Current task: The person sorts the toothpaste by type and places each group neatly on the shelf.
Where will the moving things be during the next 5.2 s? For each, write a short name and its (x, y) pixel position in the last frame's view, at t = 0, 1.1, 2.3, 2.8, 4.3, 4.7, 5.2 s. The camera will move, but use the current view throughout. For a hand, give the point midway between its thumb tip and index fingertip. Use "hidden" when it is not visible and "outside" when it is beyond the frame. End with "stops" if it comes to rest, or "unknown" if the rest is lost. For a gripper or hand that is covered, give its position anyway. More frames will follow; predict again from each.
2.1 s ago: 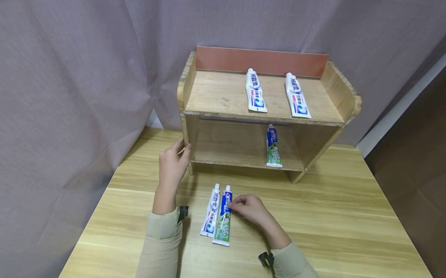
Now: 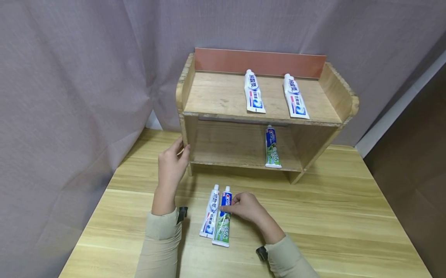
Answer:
blue and green Crest toothpaste tube: (224, 217) (231, 216) (237, 210) (238, 209) (239, 204) stops
right hand: (235, 208) (237, 207) (243, 200) (244, 199) (247, 196) (247, 195) (248, 192)

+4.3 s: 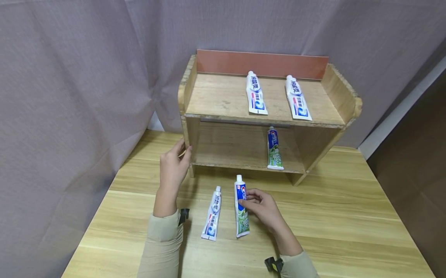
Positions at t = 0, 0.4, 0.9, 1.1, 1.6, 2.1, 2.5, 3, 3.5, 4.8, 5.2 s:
blue and green Crest toothpaste tube: (241, 206) (242, 205) (242, 203) (243, 202) (244, 199) (245, 196) (247, 194) (248, 191) (248, 187) (247, 180) (246, 178)
right hand: (249, 197) (249, 197) (250, 194) (251, 193) (252, 191) (254, 189) (256, 186) (257, 183) (256, 179) (255, 173) (255, 171)

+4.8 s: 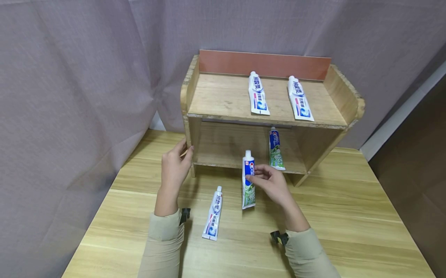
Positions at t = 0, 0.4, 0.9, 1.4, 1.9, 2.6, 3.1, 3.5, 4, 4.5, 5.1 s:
blue and green Crest toothpaste tube: (249, 180) (248, 178) (248, 176) (247, 174) (245, 172) (245, 168) (244, 166) (242, 162) (242, 159) (244, 156) (245, 151)
right hand: (257, 173) (256, 171) (255, 169) (254, 167) (254, 165) (254, 161) (252, 159) (250, 156) (250, 154) (252, 150) (253, 145)

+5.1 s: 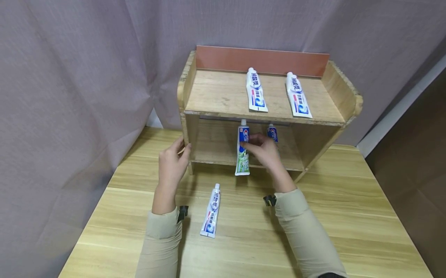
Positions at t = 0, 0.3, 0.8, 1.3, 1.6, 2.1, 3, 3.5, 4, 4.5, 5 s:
blue and green Crest toothpaste tube: (242, 148) (243, 147) (242, 147) (243, 145) (243, 144) stops
right hand: (251, 142) (251, 141) (250, 140) (250, 138) (250, 137) (250, 135) (251, 133) stops

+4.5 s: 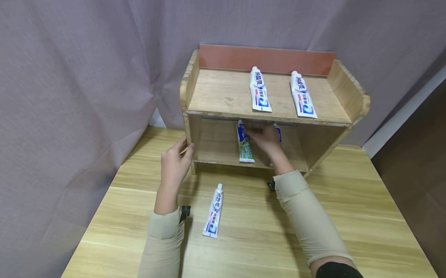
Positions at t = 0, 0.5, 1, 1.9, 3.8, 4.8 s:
right hand: (255, 129) (255, 130) (255, 131) (257, 136) (264, 148) (258, 163)

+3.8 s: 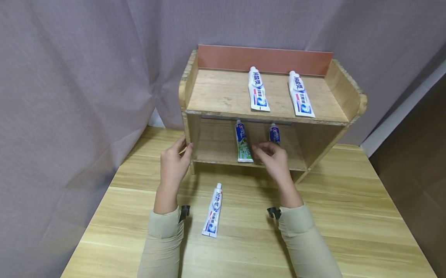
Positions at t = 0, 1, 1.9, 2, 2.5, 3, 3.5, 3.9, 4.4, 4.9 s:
right hand: (263, 148) (257, 163) (247, 174) (246, 175) (239, 181) (232, 187) (226, 195) (225, 199) (221, 205) (222, 206)

